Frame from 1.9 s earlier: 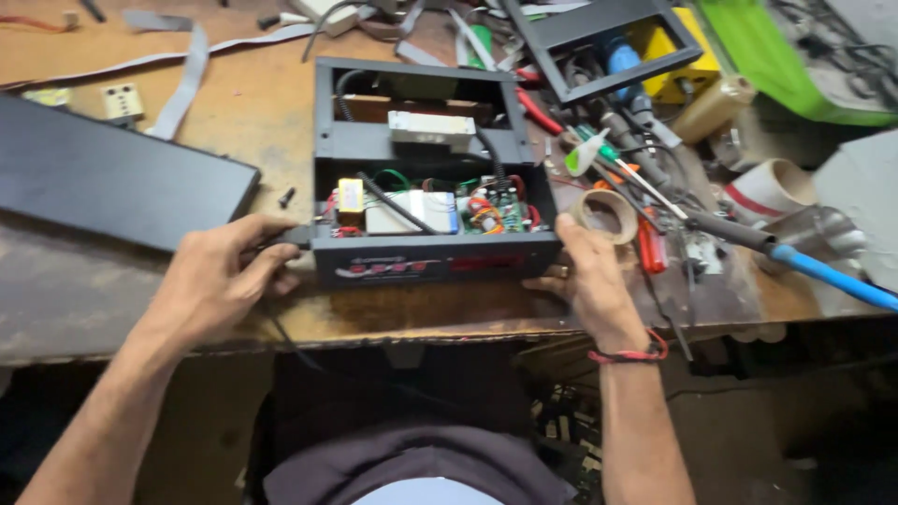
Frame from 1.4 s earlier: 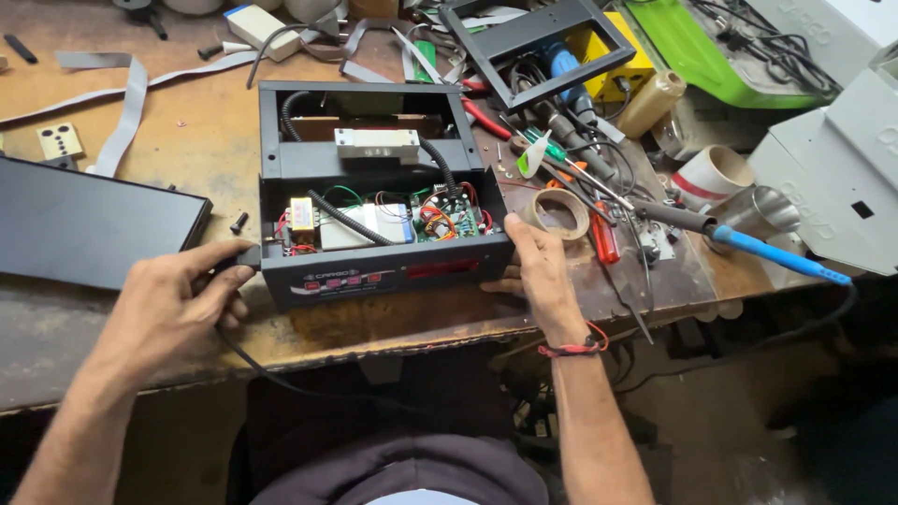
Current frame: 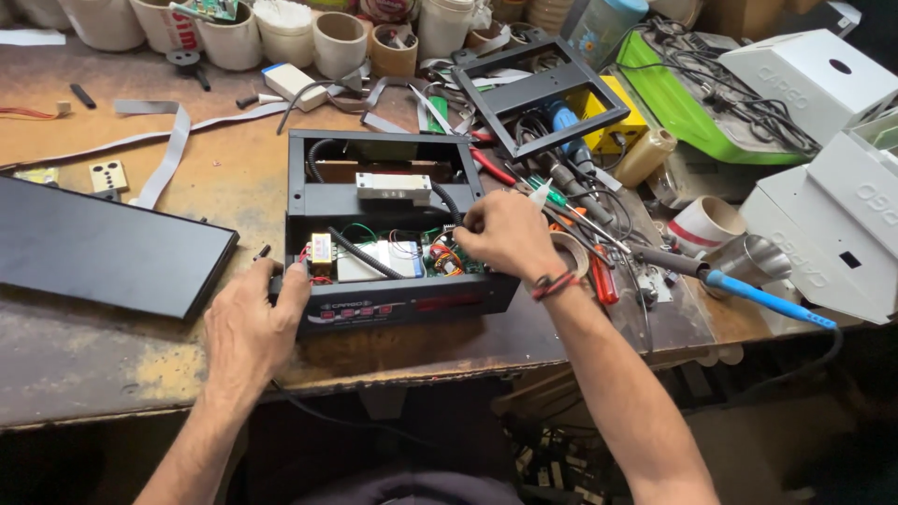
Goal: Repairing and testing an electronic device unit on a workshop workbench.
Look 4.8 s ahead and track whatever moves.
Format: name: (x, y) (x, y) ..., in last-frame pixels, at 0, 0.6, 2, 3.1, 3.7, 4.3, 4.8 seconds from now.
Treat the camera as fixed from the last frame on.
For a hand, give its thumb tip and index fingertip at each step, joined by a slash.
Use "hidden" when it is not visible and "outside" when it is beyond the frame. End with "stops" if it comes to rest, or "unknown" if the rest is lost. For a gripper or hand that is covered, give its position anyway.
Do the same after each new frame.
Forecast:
open black electronic device chassis: (393, 229) (393, 233) (414, 242) (414, 242) (414, 242) (414, 242) (409, 234)
black power cord with plug: (302, 407) (302, 407) (302, 407) (302, 407) (302, 407) (302, 407) (296, 376)
left hand: (295, 269)/(278, 273) (294, 274)/(278, 261) (451, 307)/(470, 277) (451, 310)/(475, 276) (452, 312)/(476, 278) (286, 318)/(273, 290) (286, 256)/(276, 288)
right hand: (457, 232)/(473, 231) (467, 231)/(470, 230) (477, 243)/(480, 238) (479, 247)/(484, 247) (484, 239)/(487, 239) (499, 233)/(538, 193) (518, 224)/(501, 221)

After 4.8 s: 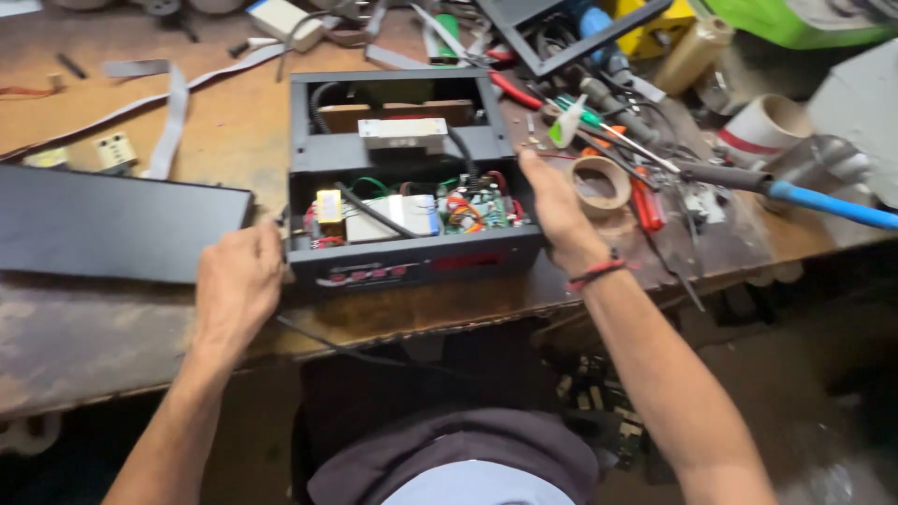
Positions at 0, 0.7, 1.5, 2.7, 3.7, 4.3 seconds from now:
black power cord with plug: (312, 337) (302, 325) (311, 330) (309, 349) (296, 331) (254, 307)
left hand: (276, 218)/(274, 252) (268, 230)/(257, 259) (295, 243)/(273, 256) (328, 273)/(286, 260) (277, 251)/(285, 263) (263, 296)/(264, 300)
right hand: (530, 155)/(512, 152) (520, 158)/(505, 154) (525, 159)/(507, 150) (528, 161)/(494, 169) (540, 169)/(542, 203) (508, 193)/(494, 176)

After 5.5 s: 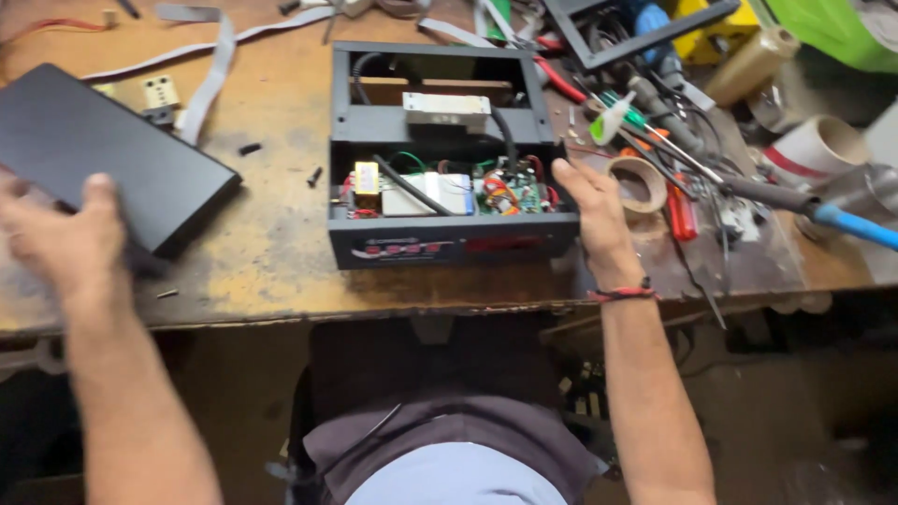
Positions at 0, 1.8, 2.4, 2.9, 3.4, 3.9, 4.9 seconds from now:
black power cord with plug: (376, 425) (401, 463) (549, 499) (488, 428) (438, 411) (448, 419) (444, 407)
right hand: (562, 165)/(544, 161) (694, 456)/(692, 474) outside (715, 458)/(715, 456) (698, 417)/(711, 429) (718, 330)/(717, 336) (725, 338)/(723, 347)

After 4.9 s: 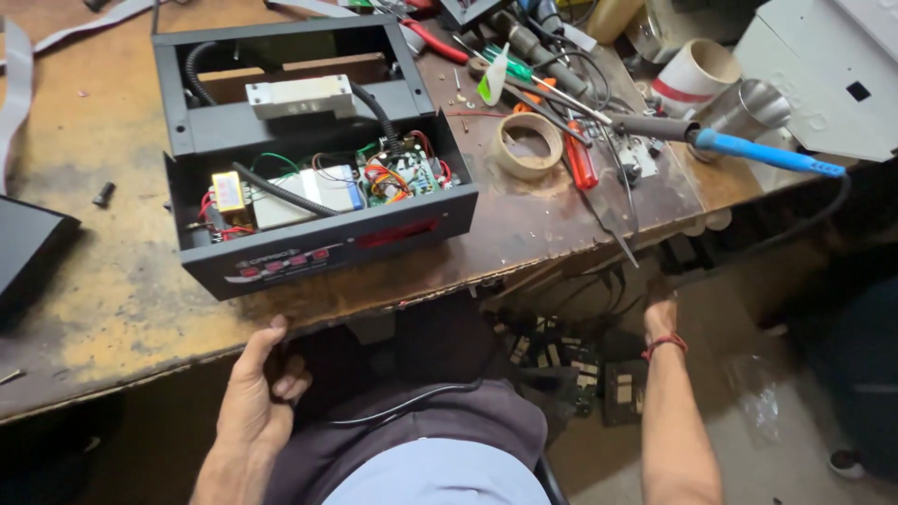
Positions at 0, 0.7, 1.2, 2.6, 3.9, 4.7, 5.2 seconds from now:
open black electronic device chassis: (312, 154) (312, 154) (312, 154) (312, 154) (339, 147) (369, 148) (360, 158)
black power cord with plug: (407, 403) (410, 397) (414, 402) (236, 417) outside outside outside
left hand: (278, 331)/(279, 328) (289, 319)/(297, 314) (296, 322)/(305, 316) (167, 460)/(201, 387) (132, 256)/(150, 251) (171, 309)/(161, 276) (159, 300)/(177, 286)
right hand: (654, 275)/(654, 284) (620, 286)/(625, 285) (634, 305)/(634, 314) (469, 298)/(458, 299) (417, 63)/(414, 92) (448, 101)/(450, 113) (446, 108)/(454, 95)

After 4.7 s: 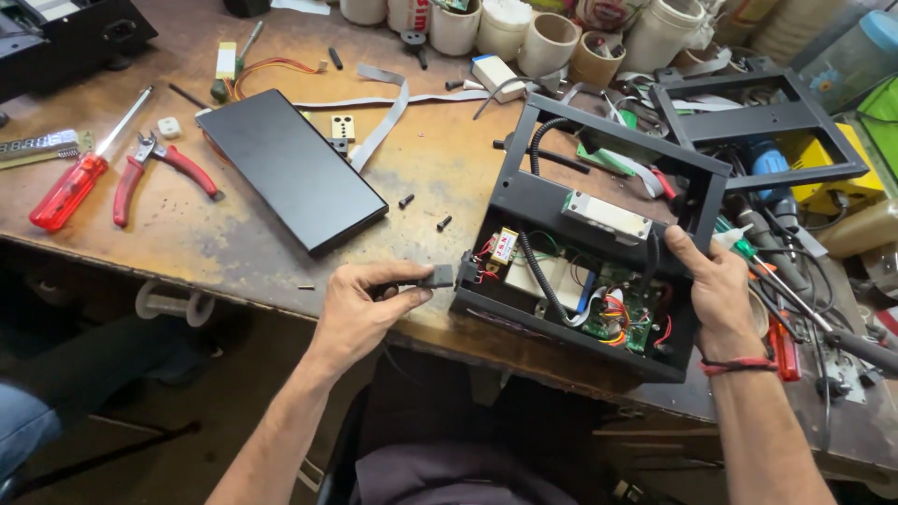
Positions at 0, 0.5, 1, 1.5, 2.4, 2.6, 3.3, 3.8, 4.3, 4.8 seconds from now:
open black electronic device chassis: (596, 241) (605, 249) (606, 252) (596, 234) (560, 236) (561, 239) (566, 245) (584, 258) stops
black power cord with plug: (389, 351) (387, 358) (389, 367) (400, 362) (425, 318) stops
left hand: (424, 294)/(428, 269) (420, 284)/(426, 279) (431, 285)/(438, 277) (441, 277)/(437, 281) (463, 243)/(427, 265) (468, 234)/(425, 267) (482, 220)/(448, 232) (603, 362)/(602, 314) (607, 336)/(614, 320) (609, 336)/(615, 322)
right hand: (675, 232)/(667, 241) (686, 239)/(692, 232) (684, 239)/(691, 228) (713, 219)/(703, 210) (669, 211)/(646, 208) (662, 210)/(638, 214) (670, 224)/(645, 238) (647, 284)/(645, 264) (634, 284)/(633, 276) (640, 276)/(637, 272)

